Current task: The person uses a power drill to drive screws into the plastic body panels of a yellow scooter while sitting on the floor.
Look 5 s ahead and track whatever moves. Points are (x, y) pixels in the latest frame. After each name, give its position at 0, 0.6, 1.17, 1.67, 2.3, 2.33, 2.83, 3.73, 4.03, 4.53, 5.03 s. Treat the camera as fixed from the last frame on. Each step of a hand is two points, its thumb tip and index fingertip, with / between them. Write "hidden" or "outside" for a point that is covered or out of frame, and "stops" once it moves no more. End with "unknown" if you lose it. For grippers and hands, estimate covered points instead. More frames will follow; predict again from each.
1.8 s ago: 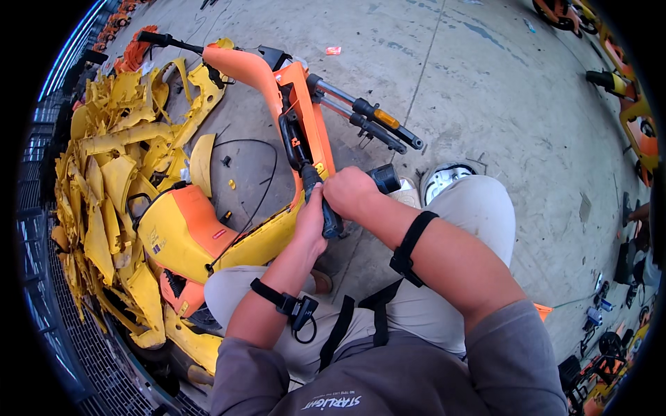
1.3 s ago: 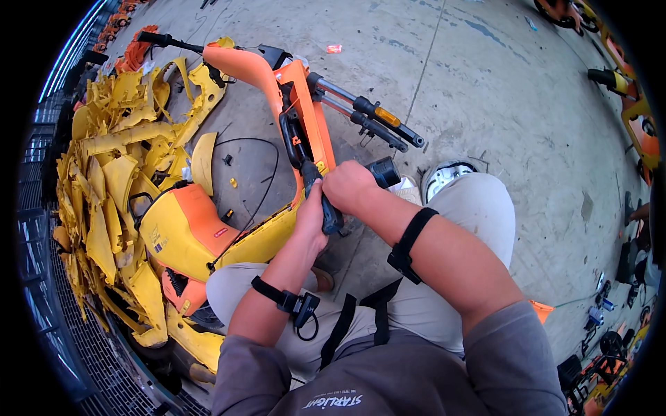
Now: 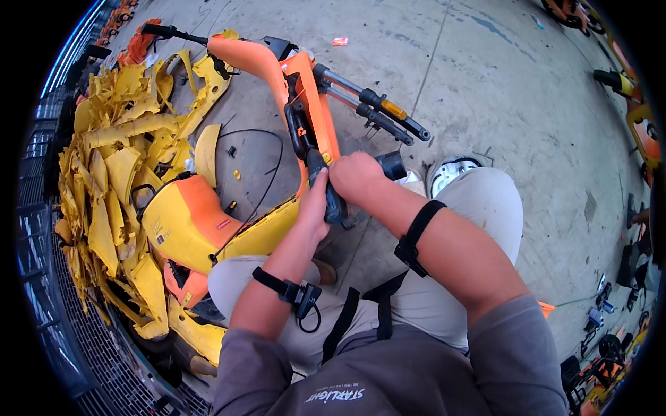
blue and black cordless power drill: (330, 198) (369, 216) (337, 244) (323, 246) (332, 246) (333, 245) (334, 244) (312, 240) (304, 245) (302, 253) (301, 240)
left hand: (321, 168)/(335, 174) (324, 215)/(330, 212) (287, 196)/(299, 200) (262, 198)/(277, 198) (264, 199)/(279, 201) (265, 199)/(280, 202) (271, 195)/(286, 195) (334, 236)/(320, 223) (324, 246)/(315, 230) (317, 263)/(314, 244) (317, 247)/(308, 232)
right hand: (342, 182)/(345, 179) (390, 206)/(388, 198) (354, 224)/(352, 216) (346, 232)/(340, 222) (352, 232)/(343, 219) (352, 228)/(345, 217) (355, 225)/(341, 210) (327, 219)/(334, 205) (334, 237)/(336, 222) (347, 247)/(338, 240) (338, 226)/(332, 208)

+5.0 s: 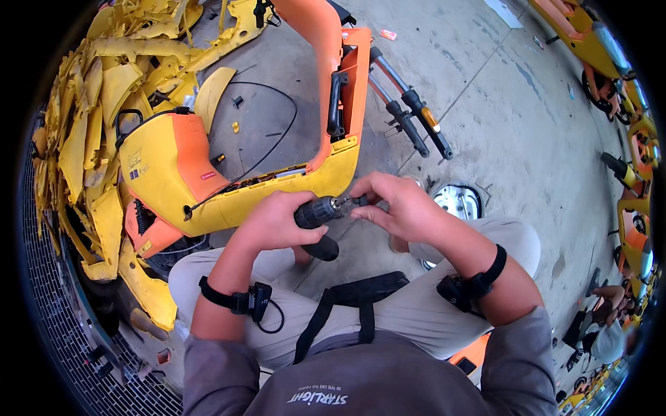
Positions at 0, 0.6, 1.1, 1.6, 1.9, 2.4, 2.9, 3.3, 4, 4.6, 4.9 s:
blue and black cordless power drill: (308, 220) (308, 219) (316, 223) (321, 215) (322, 210) (322, 207) (321, 207) (307, 215) (333, 199) (330, 190) (330, 188)
left hand: (323, 233)/(314, 213) (323, 232)/(311, 216) (332, 233)/(318, 221) (329, 225)/(314, 211) (332, 219)/(315, 207) (331, 214)/(312, 205) (331, 213)/(312, 207) (326, 205)/(309, 202) (343, 164)/(344, 172) (335, 158)/(337, 164) (334, 156)/(337, 164)
right hand: (357, 218)/(357, 197) (356, 211)/(353, 194) (357, 213)/(354, 196) (347, 196)/(350, 201) (361, 182)/(359, 159) (365, 193)/(353, 166) (359, 193)/(356, 176) (356, 186)/(354, 160) (359, 217)/(362, 195) (354, 196)/(355, 179) (350, 188)/(350, 180)

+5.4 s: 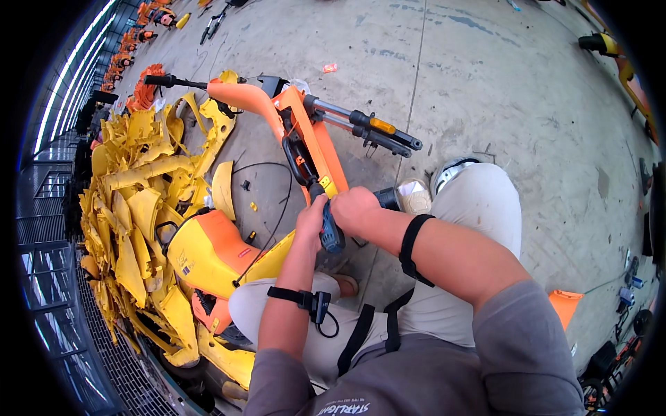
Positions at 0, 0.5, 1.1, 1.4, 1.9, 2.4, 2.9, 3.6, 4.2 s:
blue and black cordless power drill: (329, 223) (328, 224) (328, 225) (327, 227) (325, 228) (325, 228) (324, 227) (333, 240) (324, 261)
left hand: (322, 196)/(331, 202) (323, 195)/(330, 203) (324, 196)/(330, 204) (323, 196)/(330, 205) (321, 199)/(328, 207) (322, 196)/(328, 205) (322, 196)/(329, 205) (344, 218)/(337, 221) (332, 252)/(314, 247)
right hand: (345, 218)/(343, 210) (345, 219)/(344, 214) (347, 222)/(344, 214) (346, 223)/(344, 214) (343, 225)/(342, 217) (343, 223)/(342, 217) (344, 223)/(343, 217) (361, 256)/(365, 245) (363, 206)/(363, 196)

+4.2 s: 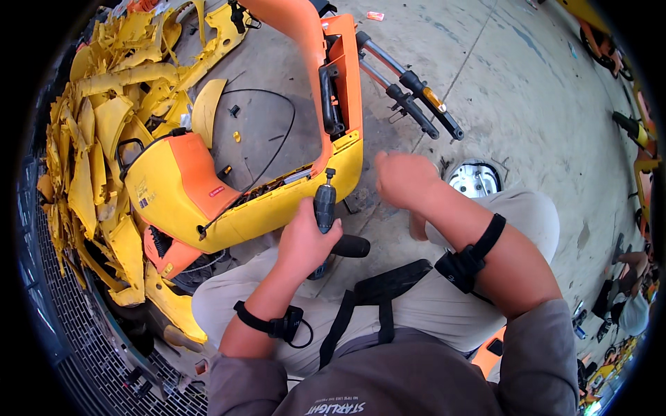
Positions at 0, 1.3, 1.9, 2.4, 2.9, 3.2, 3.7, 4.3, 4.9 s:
blue and black cordless power drill: (325, 231) (323, 227) (334, 211) (339, 198) (339, 189) (348, 164) (352, 74) (326, 131) (361, 190)
left hand: (339, 223)/(315, 211) (337, 220)/(315, 209) (345, 184)/(339, 181) (340, 162)/(343, 169) (318, 155)/(342, 168) (315, 160)/(338, 170) (311, 174)/(313, 161) (291, 129)/(313, 127) (352, 159)/(363, 160)
right hand: (388, 180)/(388, 168) (374, 172)/(365, 150) (358, 243)/(363, 210) (363, 215)/(369, 189) (365, 215)/(373, 192) (351, 195)/(356, 192) (334, 123)/(334, 121) (356, 160)/(362, 144) (387, 191)/(382, 170)

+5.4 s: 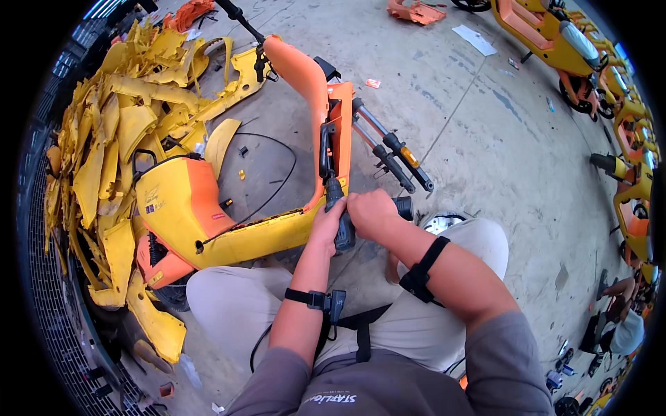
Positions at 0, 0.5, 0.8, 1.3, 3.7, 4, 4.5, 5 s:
blue and black cordless power drill: (342, 222) (347, 217) (347, 217) (348, 217) (347, 216) (354, 217) (361, 236) (349, 249)
left hand: (343, 197)/(348, 201) (345, 194)/(349, 197) (344, 193)/(348, 197) (343, 193)/(347, 195) (342, 192)/(348, 194) (348, 193)/(352, 196) (315, 187)/(325, 184) (303, 187)/(323, 186)
right hand: (362, 220)/(360, 207) (362, 214)/(362, 204) (363, 212)/(362, 207) (362, 209)/(362, 205) (366, 213)/(364, 206) (370, 209)/(368, 204) (388, 231)/(385, 221) (379, 246)/(375, 232)

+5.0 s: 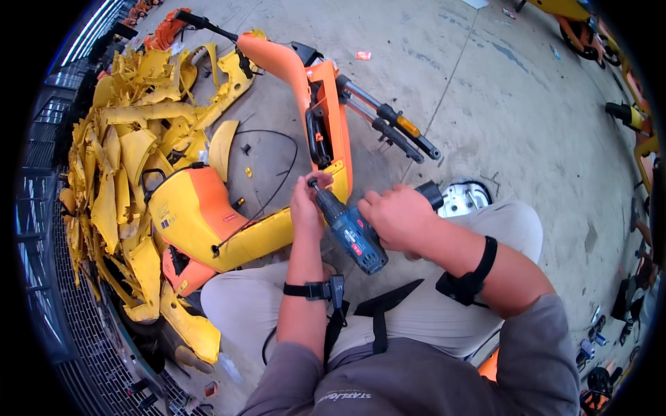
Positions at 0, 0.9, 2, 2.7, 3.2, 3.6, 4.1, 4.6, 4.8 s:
blue and black cordless power drill: (353, 234) (347, 240) (340, 250) (348, 210) (322, 195) (305, 191) (315, 205) (326, 207) (326, 210)
left hand: (298, 177)/(320, 172) (293, 188)/(311, 182) (286, 200)/(304, 193) (335, 185)/(350, 188) (298, 184)/(315, 177) (282, 188)/(291, 176) (307, 202)/(318, 207) (324, 198)/(332, 204) (329, 198)/(335, 208)
right hand: (383, 228)/(376, 214) (377, 235)/(369, 222) (373, 246)/(361, 230) (372, 211)/(370, 199) (344, 211)/(350, 203) (309, 217)/(318, 206) (335, 225)/(336, 211) (345, 220)/(346, 204) (346, 224)/(348, 207)

